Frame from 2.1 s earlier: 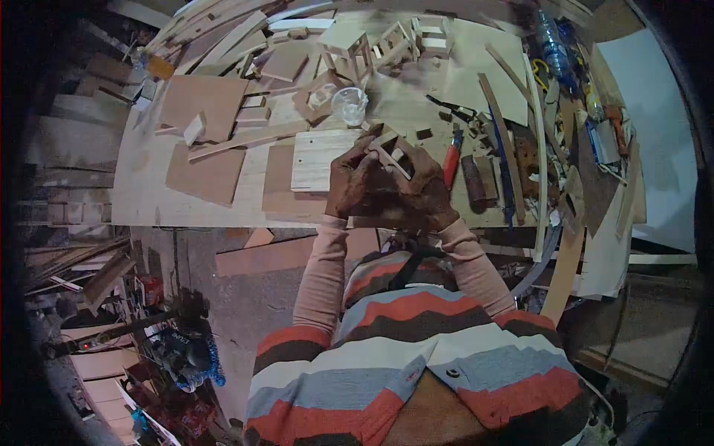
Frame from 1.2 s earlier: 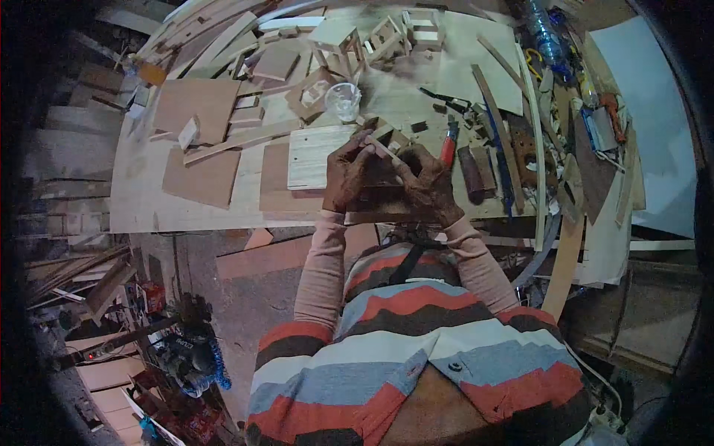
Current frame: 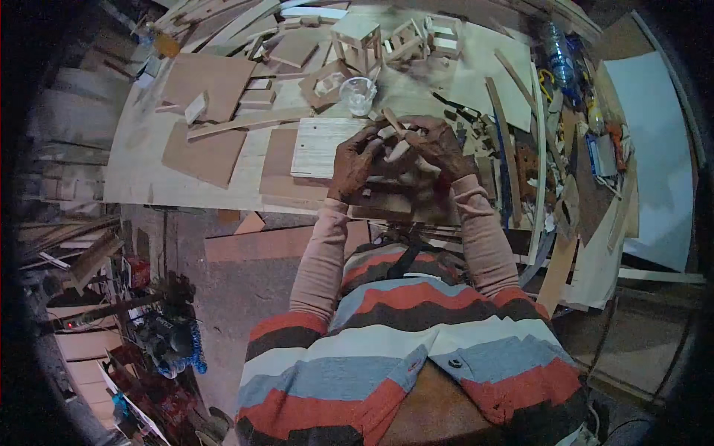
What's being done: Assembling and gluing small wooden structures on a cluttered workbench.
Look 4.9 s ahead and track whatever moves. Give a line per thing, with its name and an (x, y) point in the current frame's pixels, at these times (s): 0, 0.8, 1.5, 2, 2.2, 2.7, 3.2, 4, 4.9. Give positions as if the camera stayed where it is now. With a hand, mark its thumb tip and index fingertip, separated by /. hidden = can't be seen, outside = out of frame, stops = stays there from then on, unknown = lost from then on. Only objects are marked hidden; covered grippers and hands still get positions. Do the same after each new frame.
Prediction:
short thin wooden stick: (400, 129) (400, 129) (398, 130) (395, 128) (393, 127) (397, 125) (394, 124) (414, 112) (422, 151)
left hand: (381, 140)/(383, 125) (381, 142)/(383, 129) (382, 143)/(384, 131) (382, 143)/(384, 132) (382, 141)/(384, 132) (382, 143)/(384, 125) (381, 142)/(384, 128) (377, 142)/(376, 128) (396, 135)/(396, 122)
right hand: (403, 134)/(403, 121) (410, 133)/(406, 125) (406, 133)/(402, 124) (406, 131)/(398, 121) (404, 130)/(398, 121) (407, 128)/(402, 119) (402, 131)/(399, 118) (416, 126)/(419, 116) (420, 131)/(421, 127)

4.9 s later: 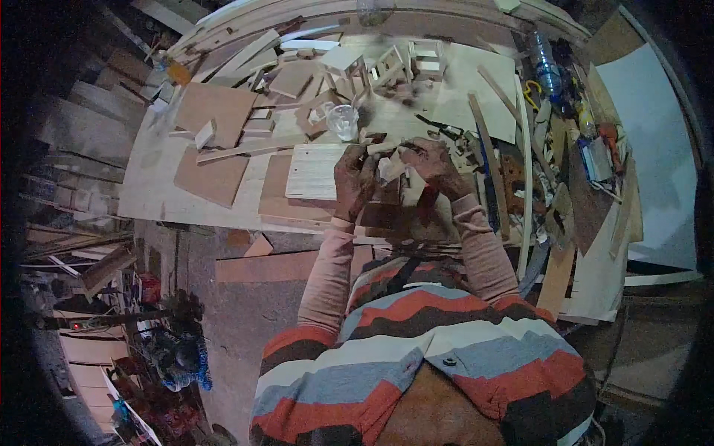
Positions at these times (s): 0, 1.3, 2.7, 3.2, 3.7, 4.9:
small wooden chair-like assembly: (387, 159) (418, 138) (401, 106) (415, 106) (418, 103) (396, 118)
left hand: (377, 156)/(377, 144) (406, 142)/(394, 123) (412, 113)/(398, 96) (394, 95)/(418, 96) (410, 95)/(422, 95) (404, 111)/(408, 99)
right hand: (402, 152)/(404, 148) (432, 161)/(430, 140) (432, 146)/(425, 147) (461, 158)/(455, 153) (462, 160)/(455, 158) (464, 174)/(458, 172)

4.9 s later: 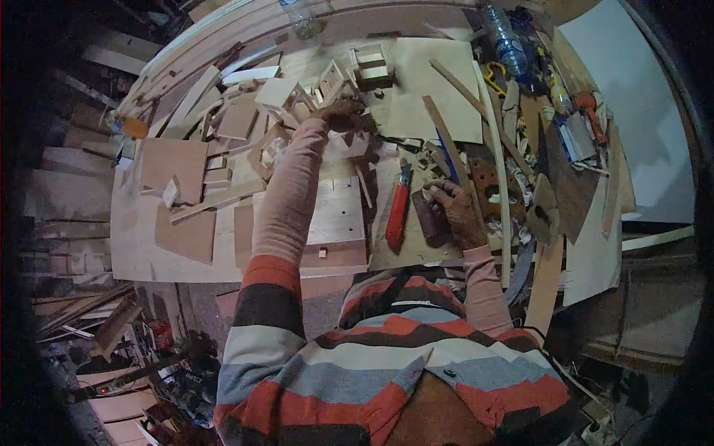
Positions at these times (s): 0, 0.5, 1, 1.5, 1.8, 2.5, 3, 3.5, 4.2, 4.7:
left hand: (358, 127)/(361, 112) (362, 123)/(366, 107) (347, 120)/(356, 107) (342, 121)/(351, 109) (337, 121)/(347, 102) (246, 257)/(239, 249) (262, 290)/(259, 283) (255, 287)/(244, 286) (230, 266)/(223, 254) (239, 250)/(221, 244)
right hand: (431, 189)/(425, 186) (429, 191)/(423, 189) (397, 160)/(397, 151) (375, 169)/(375, 151) (379, 155)/(381, 145) (364, 129)/(360, 110) (365, 121)/(360, 106) (403, 114)/(404, 106) (408, 193)/(406, 184) (390, 192)/(393, 177)

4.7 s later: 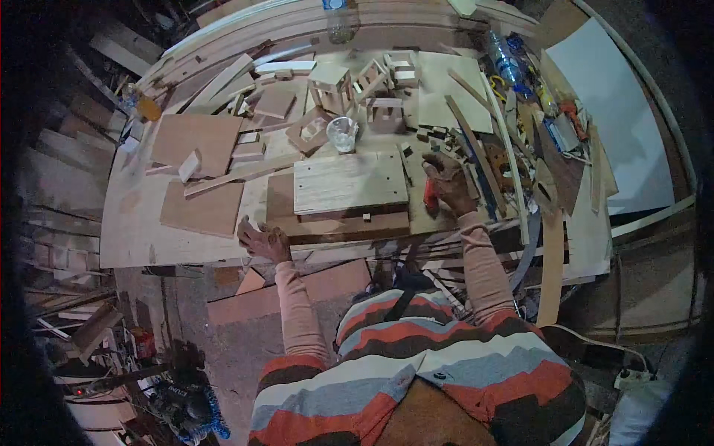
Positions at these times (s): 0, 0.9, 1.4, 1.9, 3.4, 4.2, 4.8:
long pale wooden strip: (510, 154) (510, 154) (510, 154) (510, 154) (510, 154) (503, 133) (469, 144)
left hand: (264, 224)/(246, 217) (255, 245)/(235, 243) (253, 261)/(234, 257) (246, 253)/(233, 254) (319, 206)/(294, 194) (426, 173)/(422, 155) (476, 170)/(467, 159)
right hand: (425, 165)/(426, 155) (398, 119)/(397, 104) (398, 120)/(396, 103) (403, 115)/(396, 101) (423, 199)/(430, 185) (510, 189)/(524, 175) (489, 174)/(496, 163)

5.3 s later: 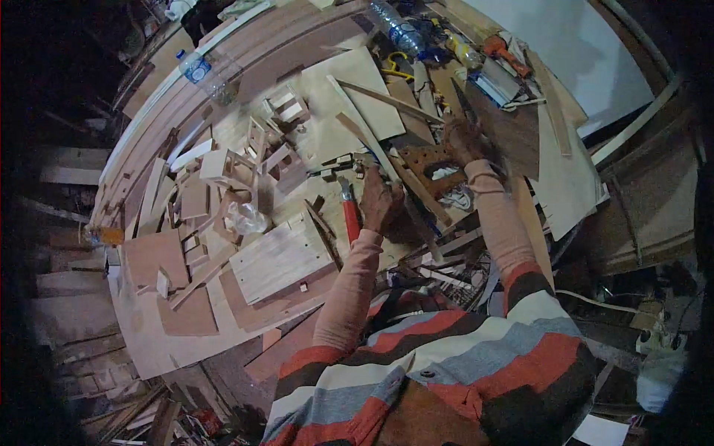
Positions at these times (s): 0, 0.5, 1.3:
long brown wooden strip: (396, 104) (383, 142) (390, 150)
left hand: (396, 179)/(381, 168) (397, 170)/(371, 168) (402, 171)/(377, 150)
right hand: (443, 126)/(447, 113) (411, 192)/(407, 176) (395, 142)/(394, 130)

